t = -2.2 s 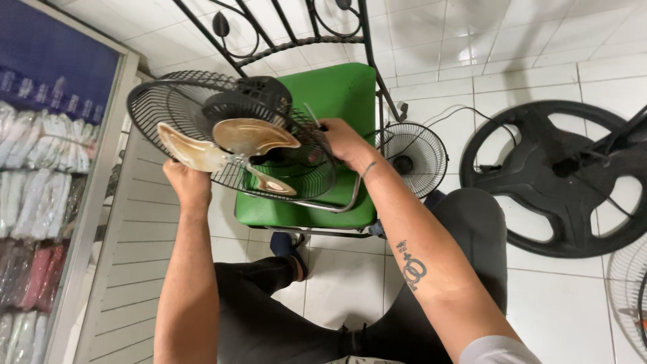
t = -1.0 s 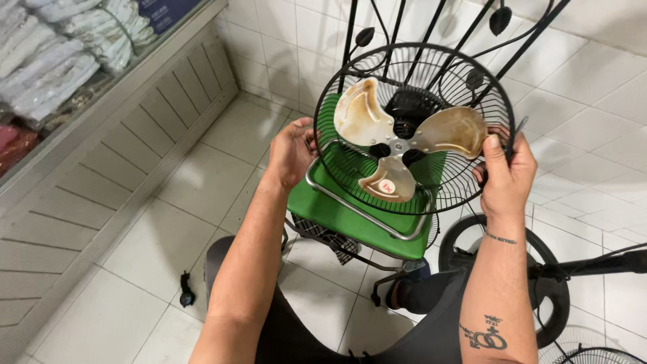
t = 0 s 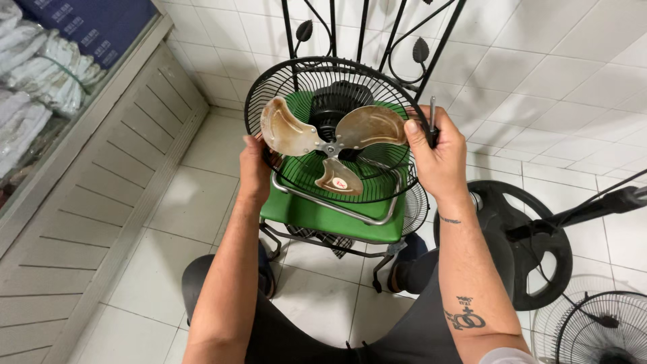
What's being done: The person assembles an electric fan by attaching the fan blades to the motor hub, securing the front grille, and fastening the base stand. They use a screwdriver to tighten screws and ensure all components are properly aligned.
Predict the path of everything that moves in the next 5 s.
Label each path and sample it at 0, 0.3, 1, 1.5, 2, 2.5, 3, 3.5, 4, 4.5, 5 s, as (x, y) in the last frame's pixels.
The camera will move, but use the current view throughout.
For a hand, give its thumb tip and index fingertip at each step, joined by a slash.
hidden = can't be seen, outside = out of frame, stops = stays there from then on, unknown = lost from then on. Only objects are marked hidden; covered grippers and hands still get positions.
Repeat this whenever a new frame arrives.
black electric fan with metal blades and chrome stand: (336, 131) (337, 130) (318, 122) (338, 119) (339, 113) (341, 120) (339, 125) (338, 128) (341, 120) (327, 116) (317, 111)
left hand: (246, 136)/(275, 136) (277, 136)/(284, 144) (266, 121)/(269, 134) (273, 123)/(278, 126) (278, 114)/(285, 121) (261, 75)/(253, 46) (326, 30)/(339, 19) (329, 35)/(332, 30) (275, 129)/(263, 133) (275, 127)/(274, 132) (267, 129)/(270, 132)
right hand: (409, 122)/(411, 115) (409, 121)/(411, 118) (375, 143)/(375, 130) (388, 118)/(379, 114) (367, 79)/(360, 49) (365, 70)/(376, 45) (360, 80)/(373, 67) (370, 78)/(381, 66) (376, 73)/(388, 64) (442, 117)/(438, 116) (353, 158)/(353, 156)

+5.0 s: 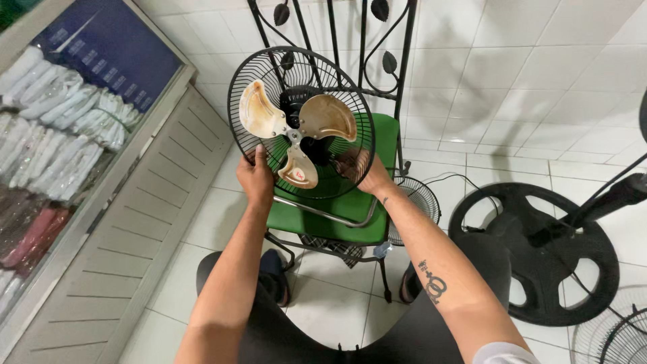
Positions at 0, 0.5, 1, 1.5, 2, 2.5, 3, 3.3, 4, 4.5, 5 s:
black electric fan with metal blades and chrome stand: (303, 126) (309, 133) (307, 133) (297, 141) (291, 148) (276, 157) (274, 153) (272, 176) (282, 140) (294, 130) (300, 134)
left hand: (259, 146)/(264, 150) (262, 146)/(267, 151) (260, 148)/(266, 150) (258, 150)/(263, 153) (258, 157)/(259, 162) (252, 159)/(261, 153) (253, 158)/(258, 154) (256, 161)/(263, 156) (249, 149)/(253, 148) (251, 144)/(257, 147) (254, 140)/(260, 146)

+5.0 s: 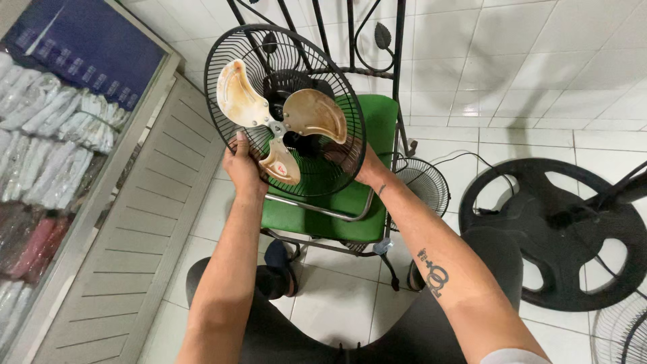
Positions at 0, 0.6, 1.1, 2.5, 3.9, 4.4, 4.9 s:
black electric fan with metal blades and chrome stand: (288, 121) (255, 131) (245, 135) (245, 152) (273, 152) (301, 143) (285, 148)
black-handled screwdriver: hidden hidden (340, 144) (340, 144) hidden hidden (330, 178)
left hand: (239, 133)/(246, 138) (230, 143)/(239, 145) (228, 143)/(242, 146) (218, 142)/(229, 143) (239, 154)/(239, 144) (245, 147)/(254, 145) (247, 150)/(255, 147)
right hand: (333, 144)/(326, 139) (318, 156)/(319, 152) (307, 166)/(311, 161) (302, 165)/(307, 162) (313, 158)/(316, 150) (367, 125)/(366, 113) (332, 181)/(343, 137)

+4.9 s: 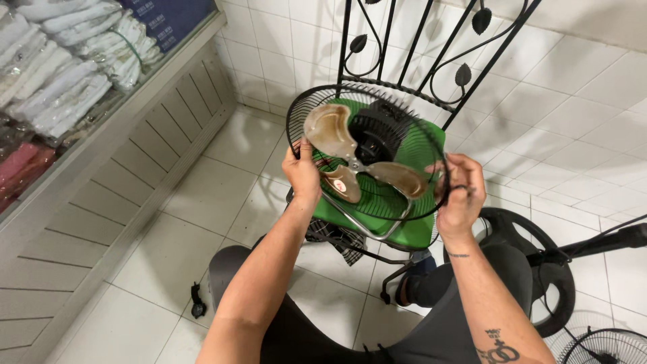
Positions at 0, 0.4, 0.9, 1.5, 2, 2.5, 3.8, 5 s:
black electric fan with metal blades and chrome stand: (369, 150) (361, 146) (357, 156) (404, 115) (422, 117) (426, 126) (423, 114) (392, 109)
black-handled screwdriver: (462, 191) (423, 222) (437, 220) (473, 111) (486, 97) (495, 113) (522, 137) (450, 186)
left hand: (304, 139)/(310, 138) (307, 129)/(313, 130) (306, 152)/(310, 153) (358, 156)/(352, 145) (369, 184)/(377, 148) (389, 149)/(392, 134) (393, 162)/(379, 156) (358, 191)/(362, 184)
right hand: (459, 193)/(451, 158) (403, 200)/(425, 176) (418, 194)/(429, 173) (470, 88)/(475, 80) (471, 83)/(468, 84) (480, 101)/(476, 99) (512, 102)/(501, 111) (426, 170)/(423, 171)

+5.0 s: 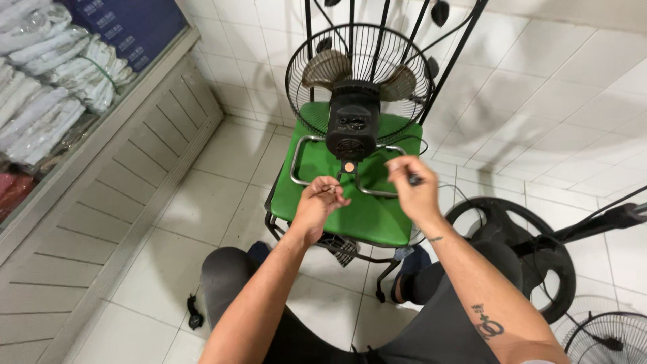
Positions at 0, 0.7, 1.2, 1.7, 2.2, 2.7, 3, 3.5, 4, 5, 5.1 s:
black-handled screwdriver: (413, 179) (380, 197) (372, 206) (374, 206) (379, 205) (368, 217) (365, 217) (378, 184) (373, 179) stops
small metal bolt: hidden hidden hidden (348, 200) (352, 199) (353, 201) (353, 202) (360, 177) (355, 172) (356, 170) hidden
left hand: (333, 191)/(335, 184) (343, 194)/(344, 178) (347, 199)/(346, 178) (345, 199)/(345, 180) (347, 199)/(344, 188) (346, 199)/(344, 190) (347, 199)/(344, 191) (338, 188)/(331, 173) (340, 189)/(327, 165) stops
right hand: (392, 166)/(390, 166) (358, 198)/(357, 193) (353, 207)/(351, 195) (353, 206)/(350, 196) (355, 204)/(353, 197) (353, 208)/(353, 195) (354, 205)/(353, 196) (363, 181)/(365, 175) (357, 176)/(358, 171) stops

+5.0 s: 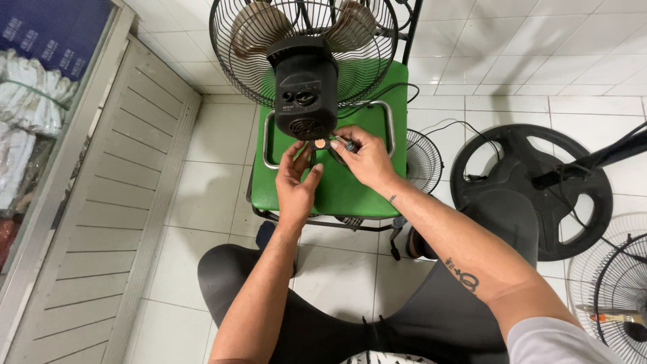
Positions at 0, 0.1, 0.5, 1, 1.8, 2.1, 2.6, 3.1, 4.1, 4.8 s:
left hand: (319, 167)/(302, 142) (319, 167)/(303, 142) (320, 168)/(303, 142) (319, 168)/(303, 142) (318, 167)/(303, 142) (318, 167)/(303, 143) (305, 144)/(297, 134) stops
right hand: (333, 143)/(335, 136) (334, 143)/(335, 138) (337, 147)/(337, 139) (335, 141)/(337, 138) (342, 142)/(341, 124) (339, 146)/(339, 127) (333, 143)/(337, 124) (334, 142)/(338, 124) (333, 138)/(337, 123) (333, 143)/(338, 129)

